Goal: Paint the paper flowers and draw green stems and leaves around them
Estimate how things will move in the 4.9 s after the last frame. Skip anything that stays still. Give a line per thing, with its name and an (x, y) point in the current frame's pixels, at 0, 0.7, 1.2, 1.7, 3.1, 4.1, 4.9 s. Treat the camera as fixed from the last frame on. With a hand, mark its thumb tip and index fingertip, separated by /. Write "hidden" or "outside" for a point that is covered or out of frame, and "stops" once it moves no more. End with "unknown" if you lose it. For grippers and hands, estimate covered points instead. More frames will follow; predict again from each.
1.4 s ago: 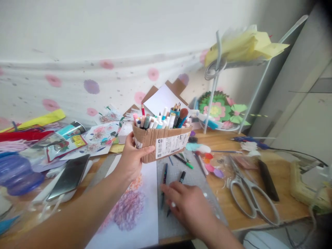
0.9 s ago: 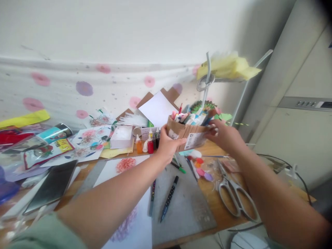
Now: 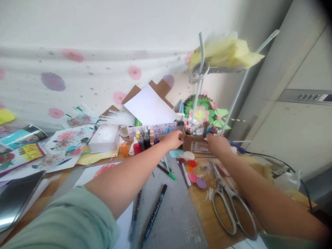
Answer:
cardboard box of markers: (198, 140) (202, 147) stops
white marker with teal tip: hidden outside outside (130, 228) outside (120, 224) outside
left hand: (185, 137)/(183, 134) outside outside outside unknown
right hand: (202, 141)/(205, 137) (111, 240)/(109, 245) unknown

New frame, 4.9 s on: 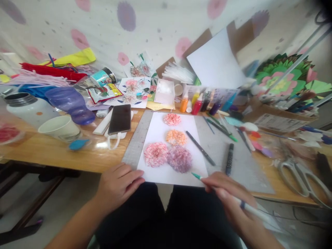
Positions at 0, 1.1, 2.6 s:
white marker with teal tip: (236, 201) (179, 189) (228, 186)
right hand: (219, 192)/(206, 183) (170, 183)/(168, 183) (212, 178)/(218, 190)

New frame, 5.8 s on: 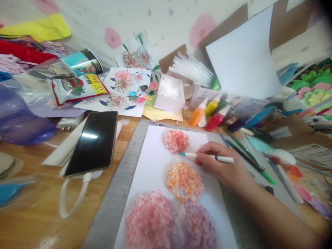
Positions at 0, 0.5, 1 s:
white marker with teal tip: (207, 157) (207, 158) (296, 147)
right hand: (198, 155)/(199, 160) (197, 155)/(200, 161) (283, 143)/(271, 133)

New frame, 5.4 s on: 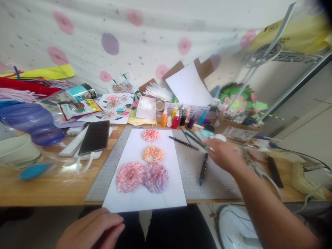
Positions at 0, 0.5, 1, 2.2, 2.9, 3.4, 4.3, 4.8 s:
slim black pen with dark green cap: (183, 142) (181, 148) hidden hidden (200, 143) stops
thick black dotted marker: (203, 169) (203, 169) (205, 170) (216, 134) (222, 142) stops
black brush pen with bright green end: (197, 141) (197, 141) (197, 141) (197, 141) (205, 152) (205, 176) (200, 208) (194, 210)
right hand: (206, 149)/(201, 144) (196, 155)/(193, 154) (207, 172)/(201, 171) (215, 142)/(216, 138) (209, 156)/(203, 151) (190, 172)/(186, 177) (178, 199)/(181, 203) (174, 198)/(177, 204)

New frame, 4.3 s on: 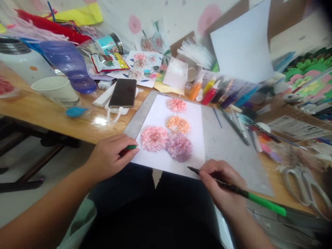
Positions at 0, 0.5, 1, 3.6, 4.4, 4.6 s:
white sheet with paper flowers: (171, 133) (171, 133) (171, 133) (237, 207) (191, 133) (182, 138)
black brush pen with bright green end: (236, 190) (230, 191) (241, 187) hidden (279, 76) (287, 106)
small green pen cap: (132, 147) (132, 147) (131, 147) hidden (169, 102) (156, 108)
left hand: (136, 150)/(135, 148) (138, 148)/(137, 148) (134, 149)/(136, 147) (177, 239)/(177, 227) (183, 106)/(180, 109) (167, 108)/(163, 113)

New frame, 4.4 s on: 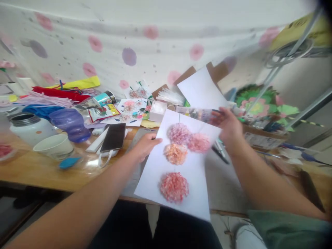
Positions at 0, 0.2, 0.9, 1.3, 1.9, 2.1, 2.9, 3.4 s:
white sheet with paper flowers: (179, 163) (171, 169) (167, 169) stops
black brush pen with bright green end: (222, 113) (235, 131) (194, 162) (194, 162) (200, 149) (220, 153) (197, 147) (195, 150)
small green pen cap: (155, 139) (145, 146) hidden hidden hidden hidden hidden hidden
left hand: (166, 141)/(165, 142) (154, 144)/(151, 149) (147, 175)/(146, 182) (148, 176)/(147, 183) (147, 176)/(146, 182) (150, 206)/(151, 193) (137, 218)/(138, 202) (135, 191)/(142, 191)
right hand: (232, 106)/(223, 112) (238, 122)/(224, 124) (180, 163)/(181, 166) (181, 165)/(183, 168) (193, 149)/(193, 149) (207, 148)/(208, 146) (185, 148)/(191, 149) (183, 150)/(187, 151)

